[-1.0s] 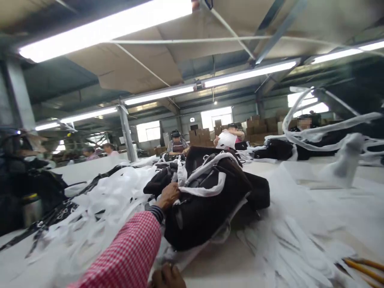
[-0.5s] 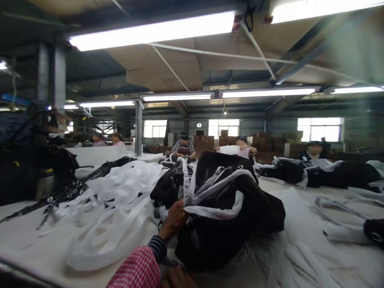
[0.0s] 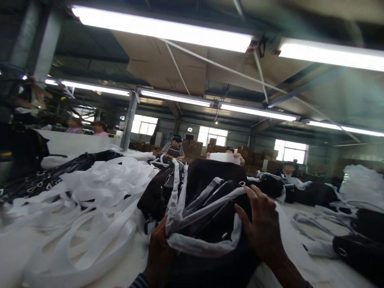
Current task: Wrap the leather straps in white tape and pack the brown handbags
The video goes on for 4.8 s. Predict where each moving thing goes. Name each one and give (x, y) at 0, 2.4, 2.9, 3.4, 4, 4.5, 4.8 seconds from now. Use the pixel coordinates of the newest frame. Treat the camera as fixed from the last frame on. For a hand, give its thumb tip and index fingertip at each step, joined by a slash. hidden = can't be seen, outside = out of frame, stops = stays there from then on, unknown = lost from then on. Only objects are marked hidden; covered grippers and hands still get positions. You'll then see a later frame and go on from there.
dark brown handbag with white-wrapped handles: (210, 236) hidden hidden hidden (237, 240) (226, 235) (217, 251)

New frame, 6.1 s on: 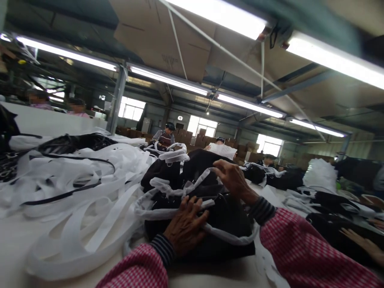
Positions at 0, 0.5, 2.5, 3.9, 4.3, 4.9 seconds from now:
dark brown handbag with white-wrapped handles: (204, 220) (177, 215) (277, 222) stops
dark brown handbag with beige lining and white-wrapped handles: (163, 172) (163, 175) (186, 205) (224, 217) (205, 240) (218, 244)
right hand: (214, 169)/(213, 168) (176, 160)/(170, 151) (244, 279)/(241, 261) (228, 236)/(220, 199) (246, 243)/(241, 245) (233, 217)/(240, 196)

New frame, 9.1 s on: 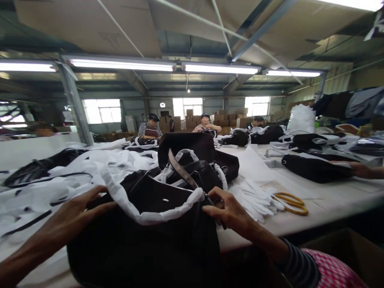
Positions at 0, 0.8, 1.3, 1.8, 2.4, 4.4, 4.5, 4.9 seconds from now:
dark brown handbag with beige lining and white-wrapped handles: (144, 240) (134, 236) (131, 232) (128, 233) (124, 233) (149, 224) (149, 224) (156, 219)
left hand: (111, 200)/(114, 193) (139, 168)/(140, 163) (167, 188)/(173, 169) unknown
right hand: (203, 210)/(209, 205) (173, 216)/(174, 204) (170, 223)/(175, 214) (168, 222)/(165, 216) (163, 217)/(164, 211) (196, 205)/(190, 197) (194, 197)/(190, 190) (181, 178)/(181, 179)

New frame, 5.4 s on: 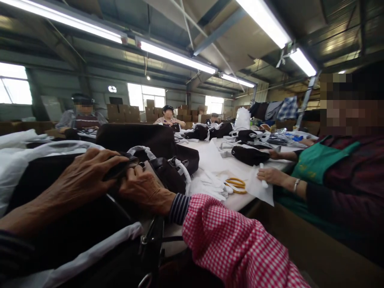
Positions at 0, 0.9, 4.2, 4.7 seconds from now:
dark brown handbag with beige lining and white-wrapped handles: (84, 228) (89, 253) (68, 250) (67, 257)
left hand: (119, 173)/(129, 162) (117, 173)/(126, 163) (123, 199)/(126, 202) (123, 202)/(126, 202)
right hand: (129, 179)/(128, 179) (127, 183)/(125, 183) (212, 178)/(215, 180) (211, 176)/(209, 176)

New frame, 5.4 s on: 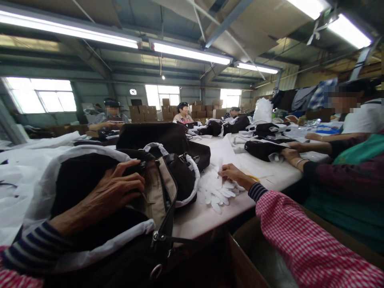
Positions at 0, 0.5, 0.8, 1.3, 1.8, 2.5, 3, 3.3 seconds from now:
dark brown handbag with white-wrapped handles: (180, 174) (180, 174) (180, 174) hidden hidden (157, 157) stops
dark brown handbag with beige lining and white-wrapped handles: (105, 228) (100, 226) (82, 229) (66, 225) (94, 233) (95, 240) stops
left hand: (141, 191)/(143, 193) (130, 190)/(134, 193) (114, 184)/(116, 187) (106, 177)/(103, 176) (127, 184)/(128, 187) (129, 194)/(127, 193) stops
right hand: (220, 173)/(221, 175) (217, 172)/(216, 166) (193, 209)/(192, 185) unknown

